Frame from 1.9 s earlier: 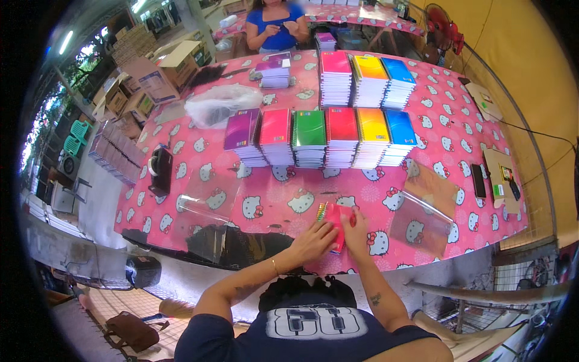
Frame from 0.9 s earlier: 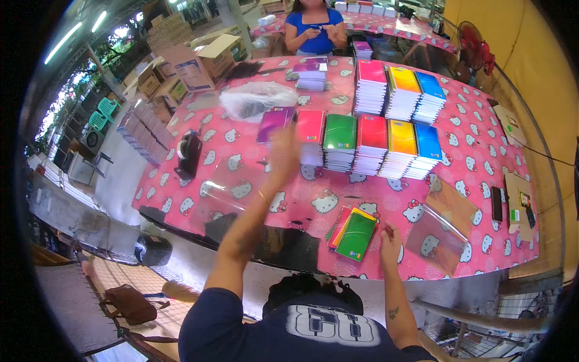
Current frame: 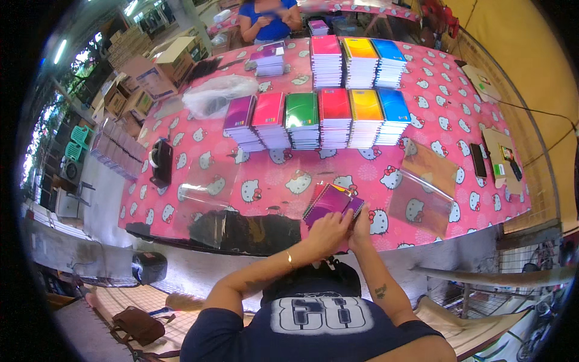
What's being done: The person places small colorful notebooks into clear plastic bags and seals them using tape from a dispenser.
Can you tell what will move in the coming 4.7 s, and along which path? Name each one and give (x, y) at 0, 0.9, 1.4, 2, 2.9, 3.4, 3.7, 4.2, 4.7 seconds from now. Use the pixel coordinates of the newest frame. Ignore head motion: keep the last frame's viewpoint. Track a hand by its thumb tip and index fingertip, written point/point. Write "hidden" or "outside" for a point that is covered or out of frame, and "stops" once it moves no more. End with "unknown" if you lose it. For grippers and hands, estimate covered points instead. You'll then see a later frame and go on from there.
stack of colorful spiral notebooks: (333, 208) (287, 227) (266, 221) (267, 217) (181, 191) (201, 187) (198, 188) (191, 188) (191, 188)
purple spiral notebook: (327, 205) (293, 224) hidden hidden hidden hidden hidden hidden hidden
left hand: (348, 233)/(349, 212) (271, 239)/(276, 219) (272, 233)/(266, 199) (264, 228)/(262, 190) (177, 184)/(183, 190) (202, 179)/(201, 191) (193, 178)/(200, 190) (191, 216)/(193, 216) (193, 226)/(193, 222)
right hand: (365, 203)/(349, 202) (297, 216)/(295, 215) (262, 233)/(289, 205) (267, 229)/(285, 205) (229, 211)/(235, 182) (227, 188)/(237, 172) (223, 185)/(228, 190) (222, 227)/(223, 223) (215, 226)/(216, 222)

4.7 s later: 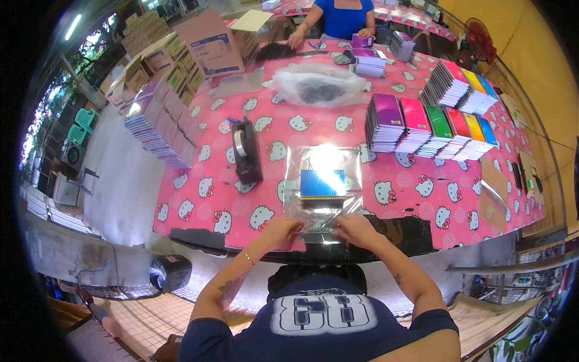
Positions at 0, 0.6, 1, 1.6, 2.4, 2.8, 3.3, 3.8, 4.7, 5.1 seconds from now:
clear plastic wrapper: (323, 188) (322, 180) (322, 177) (324, 177) (323, 176) (328, 175) (329, 183) stops
left hand: (299, 233)/(299, 228) (296, 187)/(292, 185) (296, 179)/(296, 186) (299, 181)/(298, 188) (318, 157)/(315, 153) (325, 156)/(326, 147) (322, 185)/(324, 180) (323, 186)/(323, 181) (248, 166)/(249, 170) (243, 180)/(240, 181)
right hand: (338, 232)/(338, 227) (351, 191)/(353, 192) (347, 184)/(347, 191) (350, 186)/(348, 191) (310, 214)/(313, 193) (314, 212)/(316, 193) (310, 215)/(312, 195) (315, 210)/(317, 188) (336, 206)/(335, 190) (336, 207)/(336, 191)

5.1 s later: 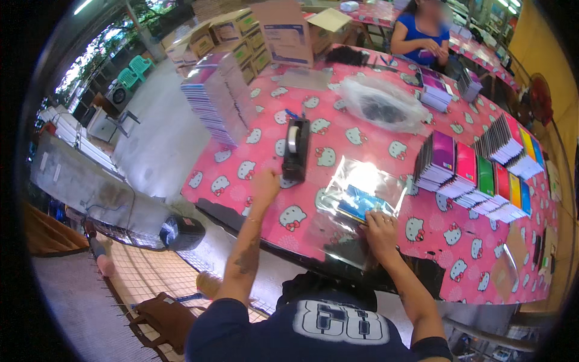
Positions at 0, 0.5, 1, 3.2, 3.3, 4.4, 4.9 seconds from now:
left hand: (283, 175)/(280, 176) (357, 209)/(341, 208) (358, 219)/(364, 206) (362, 196)/(369, 190) (365, 196)/(372, 190) (362, 201)/(364, 191) (327, 168)/(317, 156)
right hand: (365, 229)/(369, 214) (359, 227)/(364, 215) (386, 176)/(375, 187) (373, 228)/(379, 206) (372, 228)/(375, 207) (371, 208)/(372, 197) (375, 200)/(387, 184)

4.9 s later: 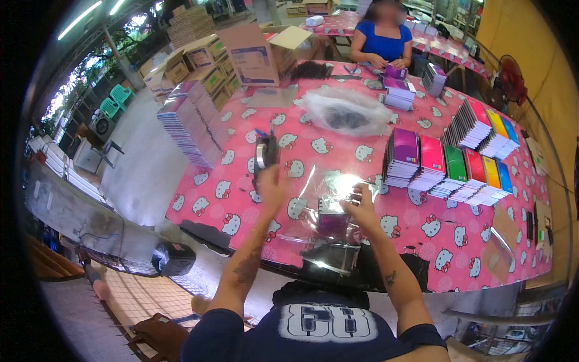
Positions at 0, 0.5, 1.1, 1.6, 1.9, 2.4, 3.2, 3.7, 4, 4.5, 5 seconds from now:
stack of colorful spiral notebooks: (333, 212) (326, 215) (333, 212) (331, 215) (337, 211) (323, 229) (315, 233) (320, 228) (326, 231) (335, 222) (329, 231)
clear plastic wrapper: (333, 208) (325, 211) (333, 210) (331, 213) (341, 209) (323, 223) (315, 229) (321, 223) (327, 225) (338, 216) (329, 226)
left hand: (293, 179)/(283, 169) (251, 188)/(250, 188) (328, 197)/(327, 193) (344, 212)/(335, 187) (323, 226)/(312, 204) (256, 183)/(254, 179) (255, 189)/(251, 186) (318, 210)/(323, 205) (332, 212)/(339, 210) (338, 227)/(346, 198) (325, 212)/(327, 203)
right hand: (342, 203)/(352, 187) (340, 205)/(349, 188) (337, 203)/(350, 187) (323, 246)/(326, 240) (345, 223)/(347, 206) (342, 214)/(347, 200) (322, 225)/(328, 215) (329, 226)/(341, 211) (339, 243)/(347, 223) (355, 209)/(359, 193) (334, 209)/(331, 195)

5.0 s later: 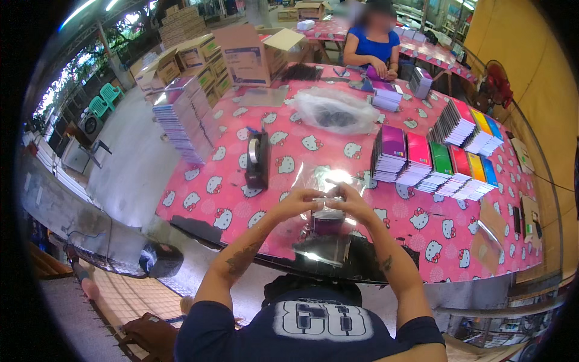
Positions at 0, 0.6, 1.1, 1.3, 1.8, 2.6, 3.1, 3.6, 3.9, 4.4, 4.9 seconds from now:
stack of colorful spiral notebooks: (327, 217) (327, 221) (332, 212) (331, 211) (330, 215) (331, 214) (290, 211) (182, 171) (193, 168) stops
clear plastic wrapper: (327, 213) (327, 217) (332, 209) (331, 209) (330, 214) (332, 213) (290, 211) (182, 171) (193, 168) stops
left hand: (321, 203)/(323, 195) (321, 222)/(328, 209) (331, 200)/(327, 189) (309, 188)/(304, 180) (254, 172)/(254, 171) (329, 204)/(329, 198) (288, 216)/(275, 196) (194, 179)/(179, 171) (258, 165)/(243, 153) (478, 186)/(484, 175) (462, 229)/(458, 223)
right hand: (330, 200)/(328, 186) (334, 224)/(332, 209) (337, 211)/(344, 193) (335, 209)/(344, 192) (339, 209)/(346, 197) (335, 210)/(343, 192) (355, 229)/(353, 222) (350, 228)/(349, 222) (409, 226)/(413, 219) (490, 193)/(492, 182) (451, 241)/(447, 237)

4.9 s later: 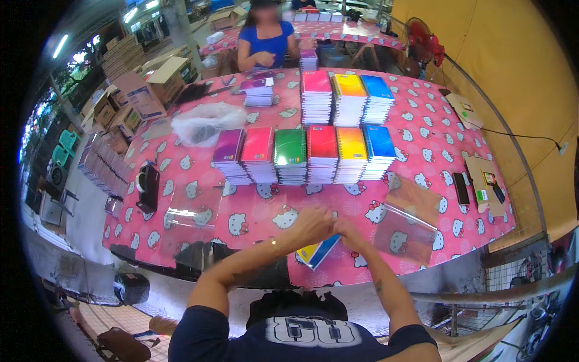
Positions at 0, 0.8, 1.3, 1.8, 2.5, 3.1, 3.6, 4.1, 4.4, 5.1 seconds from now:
stack of colorful spiral notebooks: (318, 251) (317, 239) (315, 239) (315, 239) (315, 239) (320, 242) (310, 237) (275, 256) stops
left hand: (334, 223)/(328, 216) (301, 249)/(305, 231) (247, 171)/(247, 157) (323, 188)/(327, 169) (268, 190)/(272, 172) (313, 255)/(311, 238) (302, 236)/(300, 227) (261, 273)/(260, 244) (260, 270)/(257, 237) (268, 276)/(254, 236)
right hand: (342, 234)/(330, 231) (332, 223)/(335, 213) (309, 174)/(306, 164) (351, 178)/(350, 158) (378, 184)/(377, 165) (343, 246)/(345, 238) (310, 230)/(314, 227) (282, 259)/(297, 236) (256, 271)/(285, 241) (260, 273)/(276, 245)

